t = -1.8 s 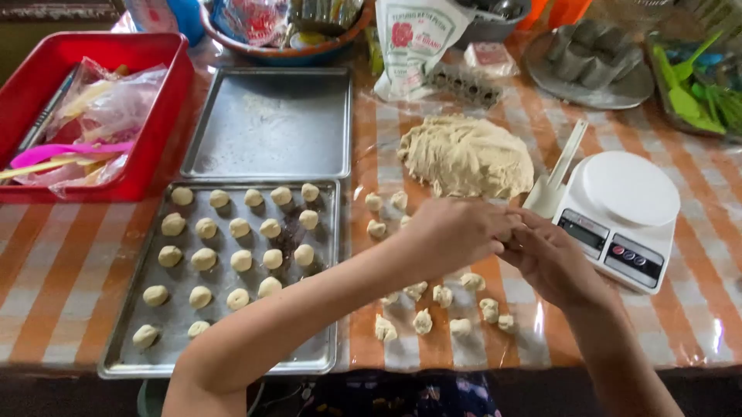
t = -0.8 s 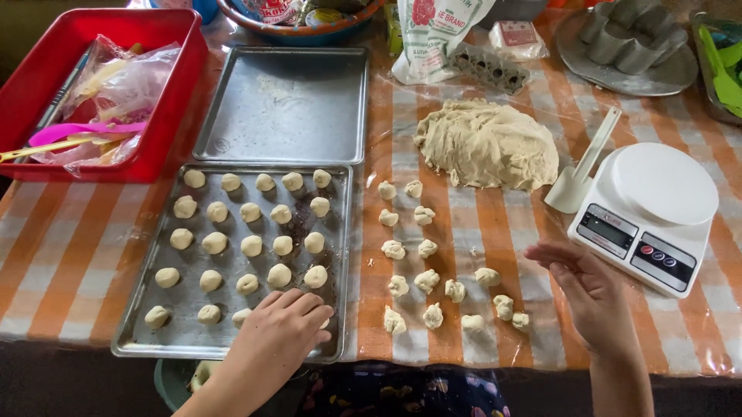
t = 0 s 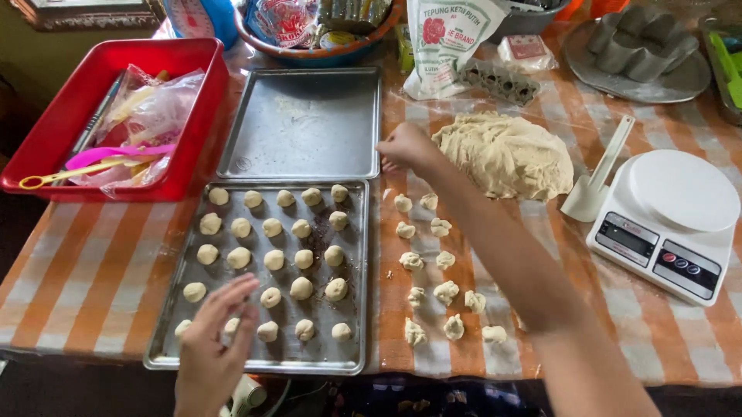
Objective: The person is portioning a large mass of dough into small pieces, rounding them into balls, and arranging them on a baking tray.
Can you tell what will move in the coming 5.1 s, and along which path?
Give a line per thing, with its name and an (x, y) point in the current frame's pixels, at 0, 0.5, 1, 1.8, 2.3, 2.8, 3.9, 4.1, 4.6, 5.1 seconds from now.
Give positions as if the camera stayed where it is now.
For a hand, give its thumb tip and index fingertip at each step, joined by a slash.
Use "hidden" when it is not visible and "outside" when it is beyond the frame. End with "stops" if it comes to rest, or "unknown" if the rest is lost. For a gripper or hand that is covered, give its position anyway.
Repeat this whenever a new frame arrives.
empty metal baking tray: (304, 123) (314, 118) (318, 120) (408, 99) (409, 100) (398, 103) (266, 326) (271, 331) (278, 304) (275, 285)
metal baking tray filled with dough balls: (270, 270) (271, 272) (273, 269) (286, 241) (289, 195) (298, 150) (305, 132) stops
left hand: (256, 311)/(258, 285) (174, 260)/(174, 251) (185, 251)/(182, 251) (287, 361)/(291, 339) (283, 279)/(294, 273) (299, 210)/(293, 215) (149, 340)/(150, 314) (164, 333)/(166, 309) (185, 295)/(181, 278) (186, 277)/(182, 262)
right hand: (378, 148)/(380, 164) (385, 133)/(397, 124) (409, 130)/(412, 132) (544, 134)/(542, 135) (539, 138)/(524, 134) (525, 145)/(516, 134) (378, 358)/(371, 337) (372, 366)/(369, 348) (372, 376)/(373, 299) (364, 350)/(364, 279)

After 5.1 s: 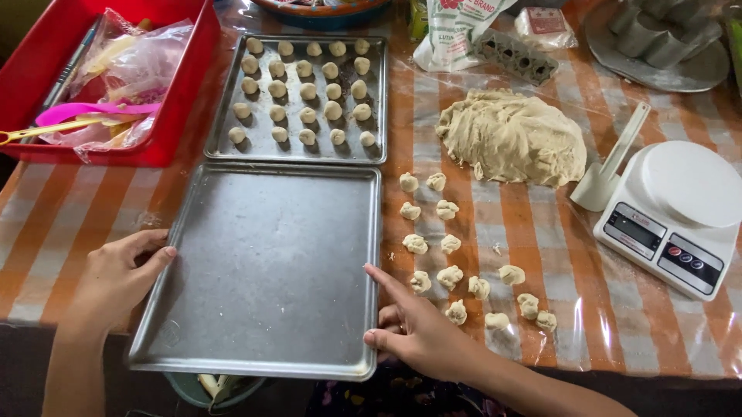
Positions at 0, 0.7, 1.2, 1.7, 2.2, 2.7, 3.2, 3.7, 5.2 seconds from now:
left hand: (172, 252)/(168, 235) (258, 224)/(257, 198) (480, 243)/(485, 233) (473, 233)/(474, 236) (472, 233)/(468, 240) (476, 229)/(472, 234) (471, 230)/(469, 234) (473, 228)/(468, 235) (471, 234)/(466, 243)
right hand: (365, 337)/(366, 262) (416, 329)/(407, 325) (505, 231)/(493, 204) (520, 228)/(506, 196) (499, 231)/(481, 203) (518, 255)/(499, 225) (521, 240)/(509, 201) (515, 243)/(499, 208) (491, 224)/(473, 194)

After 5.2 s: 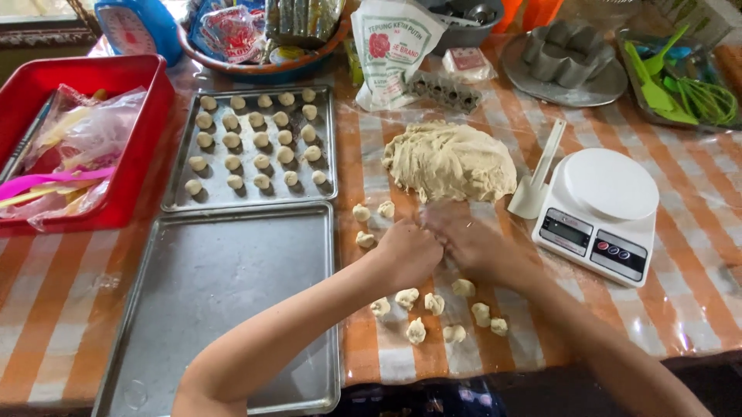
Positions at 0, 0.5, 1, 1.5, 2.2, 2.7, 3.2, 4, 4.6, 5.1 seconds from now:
small dough ball: hidden hidden hidden hidden hidden (470, 247) (352, 243) (164, 237) (175, 239) (174, 238)
left hand: (424, 254)/(422, 263) (423, 255)/(422, 264) (422, 257)/(421, 264) (423, 254)/(422, 264) (425, 253)/(425, 261) (437, 240)/(438, 251) (454, 254)/(466, 253) (173, 243)/(178, 226) (186, 242)/(189, 231) (279, 216)/(278, 205)
right hand: (438, 243)/(419, 217) (459, 267)/(440, 234) (459, 239)/(445, 216) (453, 260)/(434, 239) (460, 264)/(436, 241) (482, 229)/(459, 204) (497, 221)/(481, 206) (491, 222)/(478, 211) (485, 224)/(473, 213) (407, 219)/(394, 208)

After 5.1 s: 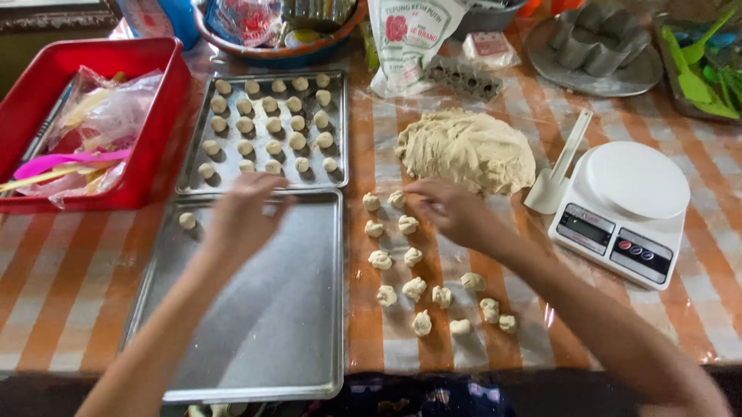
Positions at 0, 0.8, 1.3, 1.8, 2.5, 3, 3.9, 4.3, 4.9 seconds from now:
left hand: (289, 202)/(288, 191) (397, 192)/(397, 194) (397, 187)/(397, 189) (402, 192)/(397, 187) (397, 190)/(397, 192) stops
right hand: (418, 209)/(405, 198) (468, 262)/(447, 239) (465, 237)/(449, 215) (458, 248)/(438, 231) (444, 234)/(427, 209) (452, 254)/(425, 230) (474, 250)/(446, 231) (481, 251)/(453, 229) (463, 240)/(445, 227)

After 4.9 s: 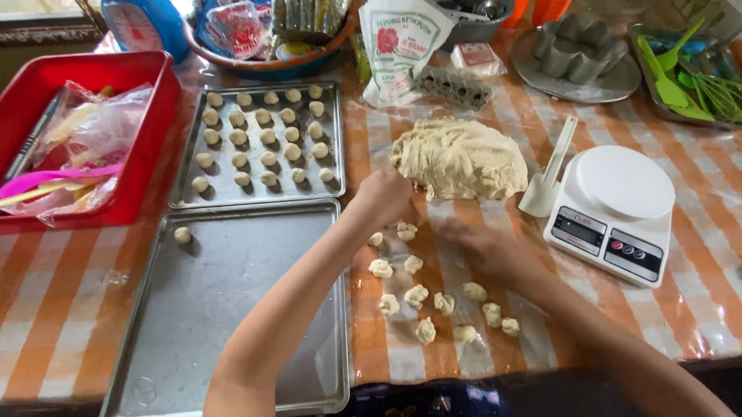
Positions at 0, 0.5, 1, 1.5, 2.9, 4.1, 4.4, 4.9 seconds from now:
right hand: (461, 246)/(443, 234) (480, 264)/(466, 248) (468, 236)/(450, 211) (443, 245)/(423, 220) (450, 265)/(426, 241) (469, 261)/(453, 246) (451, 253)/(438, 240) (464, 246)/(454, 233)

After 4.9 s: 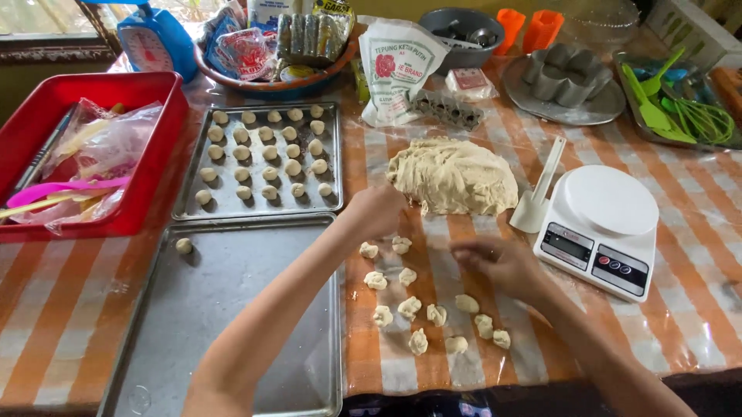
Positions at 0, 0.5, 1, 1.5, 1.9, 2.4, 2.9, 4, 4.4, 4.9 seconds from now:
small dough ball: hidden hidden (477, 239) (380, 240) (304, 241) (210, 242) stops
left hand: (391, 217)/(395, 219) (472, 235)/(484, 219) (477, 250)/(485, 231) (479, 250)/(490, 228) (314, 214)/(325, 210) (209, 247)/(217, 243) (193, 260)/(198, 235) (390, 207)/(390, 209) stops
right hand: (456, 259)/(447, 247) (491, 222)/(461, 216) (496, 226)/(471, 216) (480, 237)/(473, 212) (486, 240)/(470, 227) (480, 237)/(462, 231) (481, 236)/(463, 232) (413, 261)/(402, 249) (473, 282)/(457, 265) (457, 252)/(433, 234)

